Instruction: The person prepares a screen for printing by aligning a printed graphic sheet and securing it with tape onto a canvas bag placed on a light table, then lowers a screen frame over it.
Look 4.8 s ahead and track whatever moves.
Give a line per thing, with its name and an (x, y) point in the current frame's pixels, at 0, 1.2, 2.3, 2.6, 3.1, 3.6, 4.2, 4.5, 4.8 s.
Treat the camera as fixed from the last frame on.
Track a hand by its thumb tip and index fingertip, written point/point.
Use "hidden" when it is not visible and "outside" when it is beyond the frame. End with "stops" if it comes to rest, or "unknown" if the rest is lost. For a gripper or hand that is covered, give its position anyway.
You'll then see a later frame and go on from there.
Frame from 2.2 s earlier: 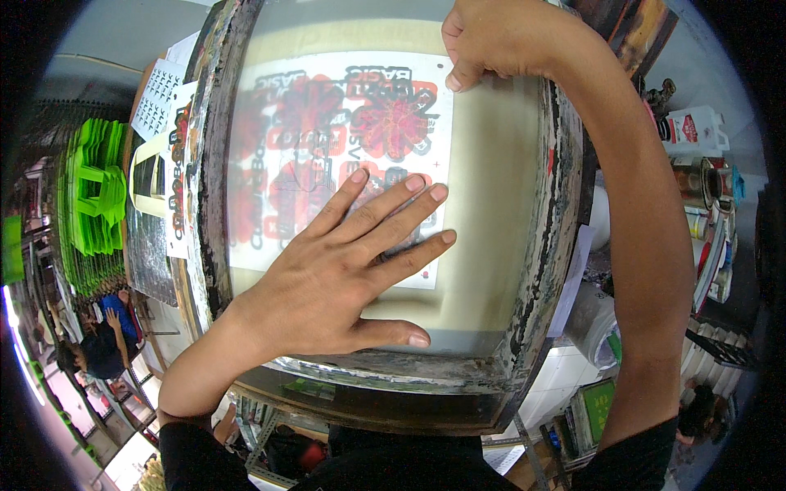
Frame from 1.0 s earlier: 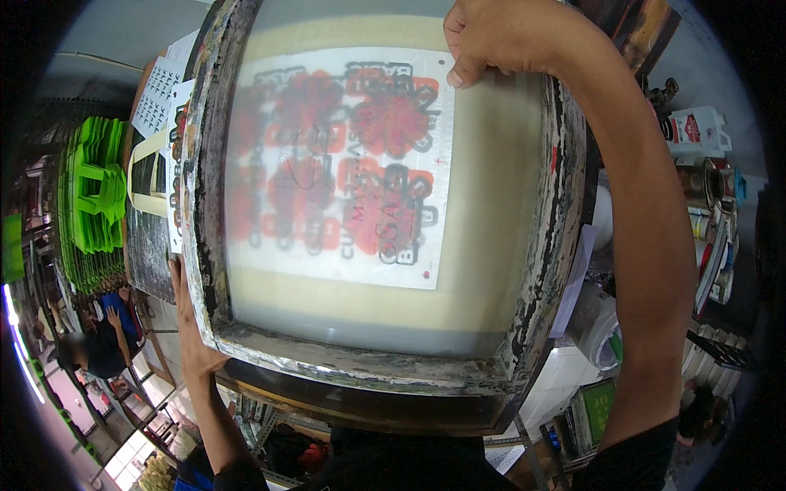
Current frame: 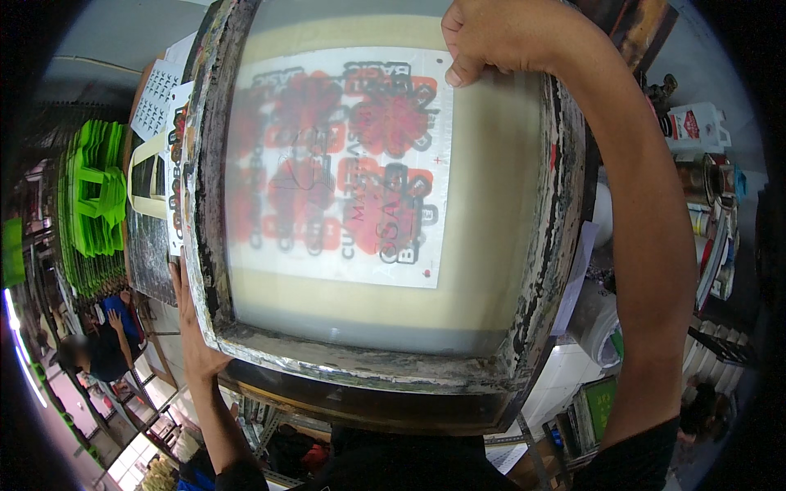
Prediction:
left hand: (256, 333)/(205, 263) (405, 340)/(441, 230) (254, 335)/(207, 267) stops

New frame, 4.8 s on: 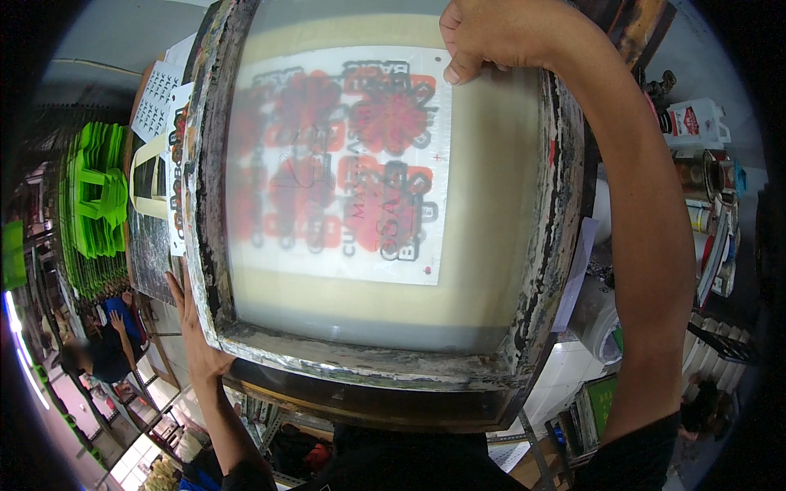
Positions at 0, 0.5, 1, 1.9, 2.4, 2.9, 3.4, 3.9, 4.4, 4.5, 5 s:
left hand: (254, 334)/(204, 266) (302, 393)/(251, 284) (415, 335)/(452, 226) unknown
right hand: (460, 83)/(476, 62) (461, 84)/(480, 62) (463, 83)/(479, 64) (463, 86)/(477, 73) (455, 74)/(477, 73) (460, 79)/(483, 71) (462, 81)/(479, 69) (464, 76)/(455, 64) (454, 135)/(441, 90) (454, 150)/(447, 101) (461, 173)/(454, 111)

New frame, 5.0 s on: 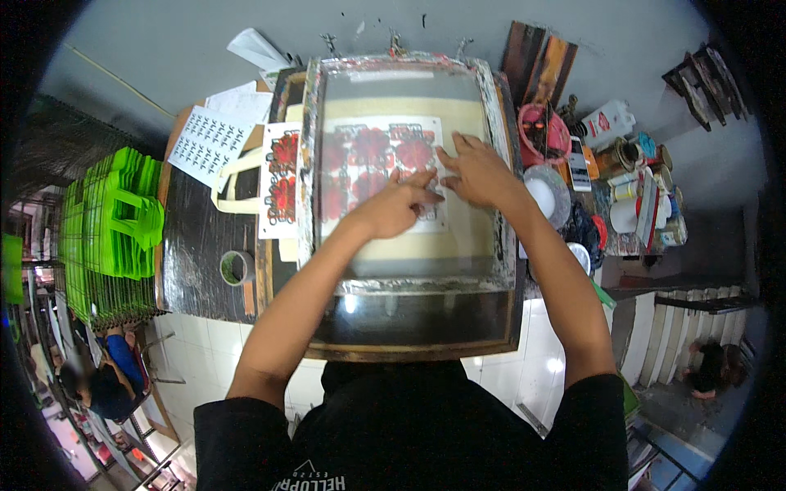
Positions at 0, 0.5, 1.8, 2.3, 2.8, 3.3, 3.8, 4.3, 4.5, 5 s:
wooden mesh screen frame: (403, 166) (403, 166) (403, 166) (403, 166) (398, 165) (404, 144) outside outside outside outside
left hand: (420, 211)/(441, 202) (408, 210)/(435, 202) (299, 185)/(304, 172) (296, 187)/(305, 175) (296, 183)/(305, 175) (307, 172)/(306, 138) (299, 185)/(308, 177) (300, 191)/(309, 178) stops
right hand: (448, 185)/(440, 150) (441, 182)/(435, 150) (443, 212)/(449, 167) (443, 205)/(447, 167) (419, 294)/(433, 261) (445, 291)/(462, 257) unknown

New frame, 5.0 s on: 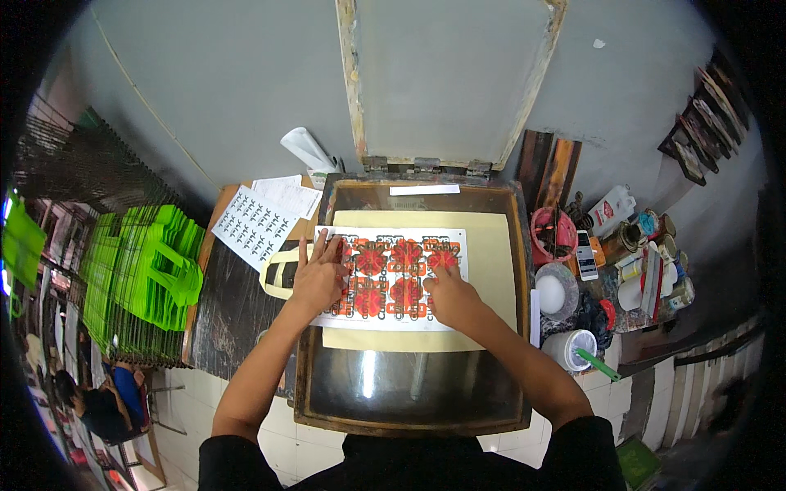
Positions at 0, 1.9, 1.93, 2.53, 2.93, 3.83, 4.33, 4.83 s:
white paper strip: (425, 189) (425, 189) (425, 189) (425, 189) (425, 189) (425, 189) (425, 189) (403, 191)
left hand: (338, 286)/(346, 278) (448, 261)/(454, 236) stops
right hand: (434, 302)/(431, 288) (487, 219)/(474, 204) (482, 222)/(466, 206) (430, 205)/(416, 195) (405, 198)/(395, 198) (459, 208)/(466, 191) (452, 207)/(460, 190) (416, 191)/(407, 184)

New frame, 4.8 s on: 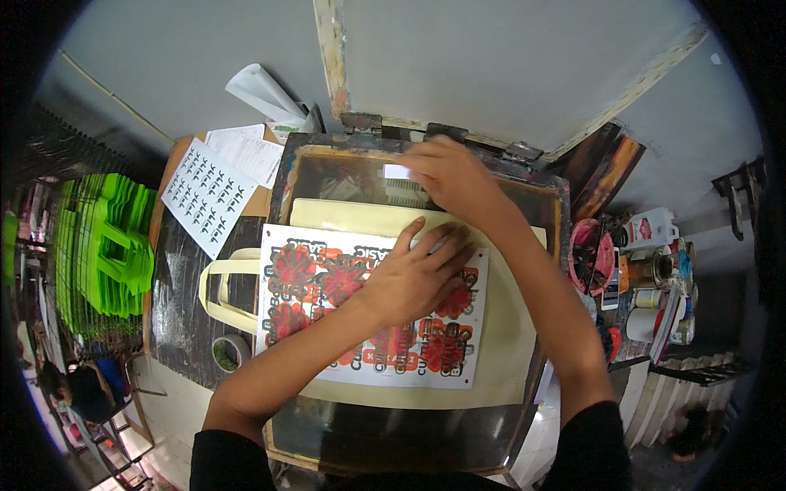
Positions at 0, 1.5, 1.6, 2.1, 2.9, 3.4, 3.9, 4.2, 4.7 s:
white paper strip: (403, 173) (455, 195) (454, 194) (445, 190) (433, 189) (471, 196) stops
right hand: (422, 173)/(410, 160) (454, 203)/(452, 198) (453, 203)/(451, 198) (448, 202)/(447, 198) (434, 206)/(446, 200) (477, 207)/(478, 201) (477, 210)/(476, 202) (485, 210)/(480, 203) (489, 213)/(486, 205)

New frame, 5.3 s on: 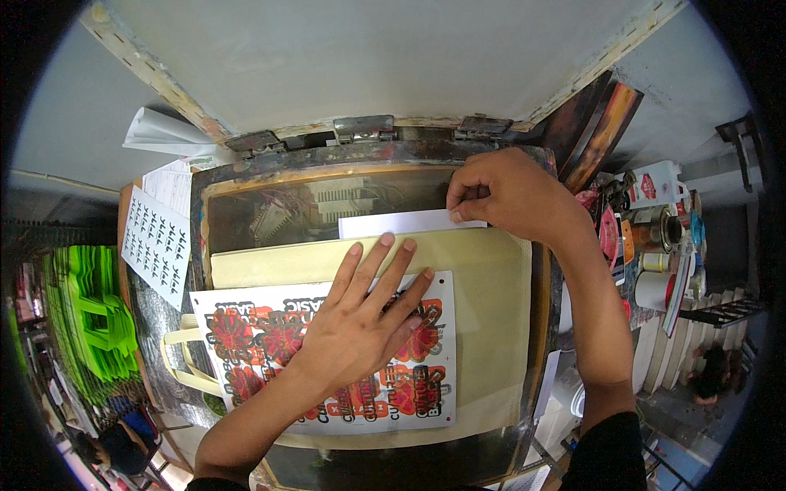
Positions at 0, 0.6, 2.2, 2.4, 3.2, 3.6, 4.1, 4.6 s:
right hand: (459, 215)/(455, 204) (471, 216)/(470, 205) (484, 213)/(494, 212) (483, 213)/(494, 211) (453, 216)/(481, 201) (462, 218)/(478, 198) (489, 216)/(485, 192) (482, 219)/(483, 201)

